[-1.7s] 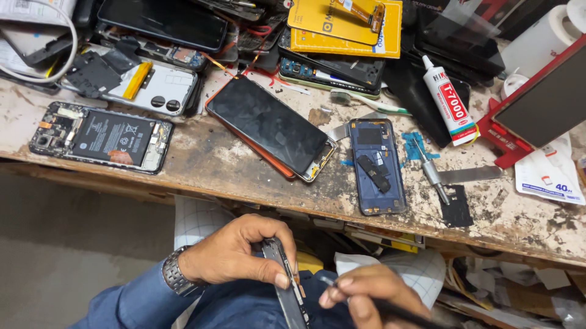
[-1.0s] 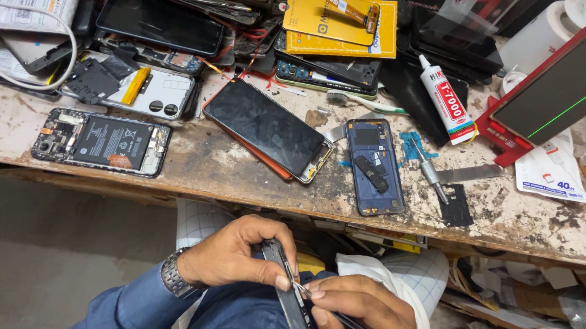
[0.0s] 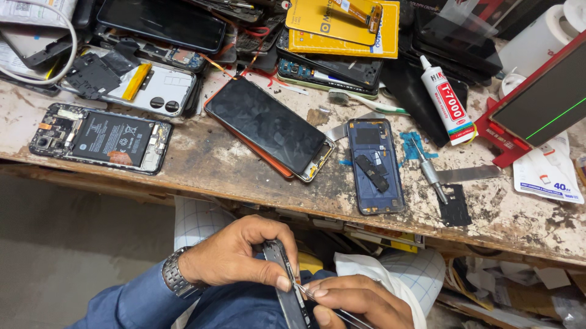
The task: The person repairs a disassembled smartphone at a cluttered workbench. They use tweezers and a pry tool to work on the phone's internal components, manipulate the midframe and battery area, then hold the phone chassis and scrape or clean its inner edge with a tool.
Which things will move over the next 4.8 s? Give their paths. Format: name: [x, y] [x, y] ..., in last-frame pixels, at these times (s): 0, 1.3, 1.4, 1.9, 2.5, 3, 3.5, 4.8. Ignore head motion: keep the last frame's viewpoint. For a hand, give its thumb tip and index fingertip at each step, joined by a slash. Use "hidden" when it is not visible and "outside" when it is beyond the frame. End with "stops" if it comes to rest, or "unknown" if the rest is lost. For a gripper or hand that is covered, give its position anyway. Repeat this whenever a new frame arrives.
disassembled phone chassis with grey metal plate: [289, 295] [289, 297] [289, 297] [289, 298] [290, 298] [292, 299] [294, 300] [299, 314]
black tweezers: [352, 320] [365, 301] [365, 302] [361, 296] [369, 301] [346, 291] [348, 290] [364, 299]
left hand: [287, 285]/[290, 270] [285, 286]/[288, 273] [286, 286]/[289, 273] [286, 289]/[290, 274] [287, 287]/[290, 274] [290, 285]/[295, 271] [293, 286]/[297, 272] [296, 299]/[304, 283]
right hand: [319, 302]/[322, 293] [327, 292]/[325, 287] [329, 293]/[326, 290] [327, 292]/[325, 287] [337, 294]/[333, 284] [319, 294]/[314, 284] [315, 306]/[315, 287] [329, 308]/[324, 297]

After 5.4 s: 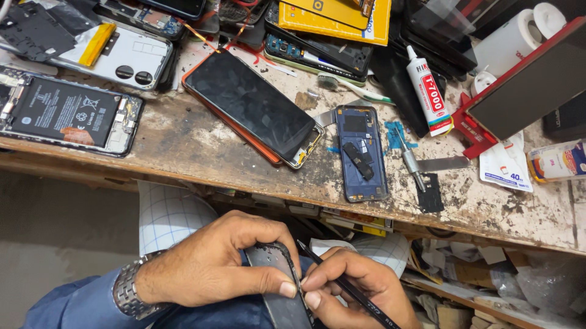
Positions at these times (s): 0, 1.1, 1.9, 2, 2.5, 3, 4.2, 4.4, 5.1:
disassembled phone chassis with grey metal plate: [287, 307] [283, 304] [282, 305] [281, 305] [287, 308] [287, 304] [288, 305] [289, 307] [282, 295]
black tweezers: [350, 288] [352, 287] [350, 295] [349, 295] [349, 294] [333, 290] [368, 267] [365, 266] [353, 291]
left hand: [291, 292]/[295, 276] [286, 289]/[288, 274] [283, 291]/[284, 277] [285, 291]/[285, 277] [291, 292]/[293, 279] [293, 288]/[297, 273] [296, 293]/[300, 280] [297, 292]/[303, 280] [284, 279]/[287, 266]
right hand: [311, 300]/[311, 287] [305, 302]/[318, 281] [304, 306]/[320, 289] [305, 308]/[321, 293] [317, 305]/[326, 300] [327, 314]/[339, 313] [314, 303]/[327, 277] [316, 307]/[325, 279] [309, 306]/[316, 284]

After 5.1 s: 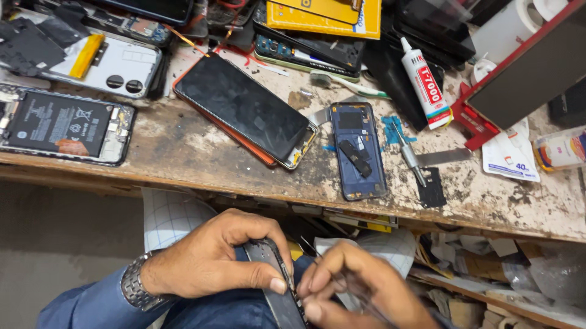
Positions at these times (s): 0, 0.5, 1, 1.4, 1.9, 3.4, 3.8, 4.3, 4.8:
disassembled phone chassis with grey metal plate: [280, 300] [292, 243] [309, 223] [304, 207] [304, 191] [286, 184] [281, 189] [273, 190] [273, 191]
black tweezers: [353, 292] [349, 261] [381, 240] [389, 237] [363, 244] [376, 246] [357, 254] [353, 251] [332, 252]
left hand: [281, 284]/[284, 270] [280, 253]/[280, 237] [278, 191]/[308, 149] [304, 216]/[321, 183] [308, 202]/[320, 162] [296, 200]/[291, 156] [295, 203]/[281, 161] [297, 208]/[283, 169] [295, 206]/[279, 174]
right hand: [309, 310]/[315, 286] [325, 258]/[329, 242] [353, 228]/[352, 220] [358, 204]/[364, 197] [323, 230]/[334, 213] [369, 244]/[369, 213] [337, 236]/[352, 227] [330, 230]/[346, 223] [314, 227]/[327, 226]

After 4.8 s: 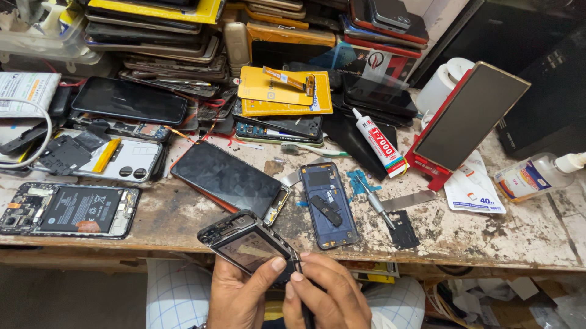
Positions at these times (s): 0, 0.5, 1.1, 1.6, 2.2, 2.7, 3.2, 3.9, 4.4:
disassembled phone chassis with grey metal plate: [254, 250] [255, 253] [256, 246] [257, 246] [258, 248] [262, 248] [264, 253] [265, 243] [266, 226]
black tweezers: [305, 302] [306, 295] [332, 279] [329, 282] [321, 292] [351, 290] [343, 286] [363, 268] [443, 196]
left hand: [278, 263]/[262, 234] [278, 264]/[262, 235] [276, 258]/[261, 222] [277, 260]/[264, 223] [275, 265]/[265, 223] [272, 260]/[270, 226] [275, 271]/[273, 230] [276, 258]/[276, 221] [268, 231]/[279, 193]
right hand: [289, 280]/[297, 277] [290, 277]/[298, 276] [304, 262]/[305, 248] [303, 262]/[301, 249] [301, 269]/[298, 255] [303, 265]/[298, 257] [297, 268]/[299, 271] [317, 256]/[316, 253] [429, 209]/[452, 219]

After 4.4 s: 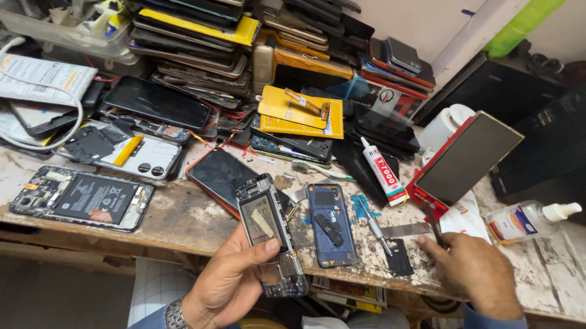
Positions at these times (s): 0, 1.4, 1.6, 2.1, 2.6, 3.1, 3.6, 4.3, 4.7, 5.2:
disassembled phone chassis with grey metal plate: [272, 238] [278, 230] [289, 239] [289, 249] [284, 237] [245, 216] [232, 233] [243, 236] [228, 300] [216, 302]
black tweezers: [437, 230] [420, 238] [420, 238] [420, 238] [420, 238] [420, 238] [420, 238] [432, 243] [393, 279] [283, 274]
left hand: [274, 242]/[287, 208] [288, 243]/[282, 208] [277, 240]/[281, 211] [287, 286]/[321, 222] [289, 277]/[307, 205] [205, 182]/[269, 195] [203, 201]/[255, 208] [221, 205]/[268, 219] [209, 268]/[254, 278] [201, 267]/[245, 277]
right hand: [422, 242]/[443, 254] [308, 260]/[314, 232] [329, 247]/[327, 226] [325, 246]/[337, 231] [373, 242]/[367, 222] [384, 254]/[389, 242] [371, 256]/[376, 251] [436, 255]/[445, 257] [383, 277]/[387, 266] [259, 268]/[262, 260]

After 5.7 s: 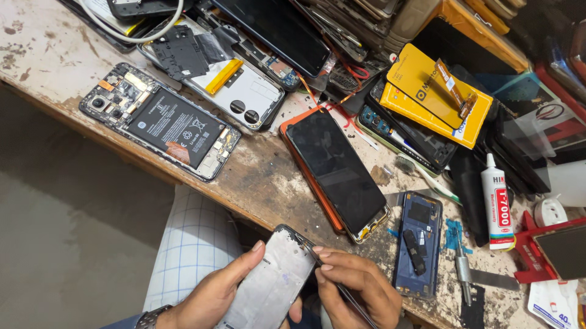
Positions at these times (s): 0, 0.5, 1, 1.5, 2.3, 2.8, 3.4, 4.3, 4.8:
disassembled phone chassis with grey metal plate: [268, 288] [270, 288] [269, 286] [267, 288] [270, 276] stops
black tweezers: [344, 289] [342, 282] [340, 282] [323, 274] [366, 286] [358, 292] [354, 290] [364, 291] [357, 284]
left hand: [259, 244]/[299, 280] [256, 246]/[297, 276] [257, 246]/[298, 273] [258, 246]/[292, 261] [256, 236]/[302, 259] [253, 236]/[299, 263] [253, 236]/[299, 259] [255, 237]/[296, 266] [255, 236]/[298, 261]
right hand: [320, 271]/[327, 269] [318, 261]/[326, 263] [315, 259]/[323, 261] [304, 255]/[313, 253] [351, 275]/[361, 269] [337, 271]/[345, 266] [334, 266]/[340, 258] [341, 266]/[345, 258] [332, 261]/[336, 253]

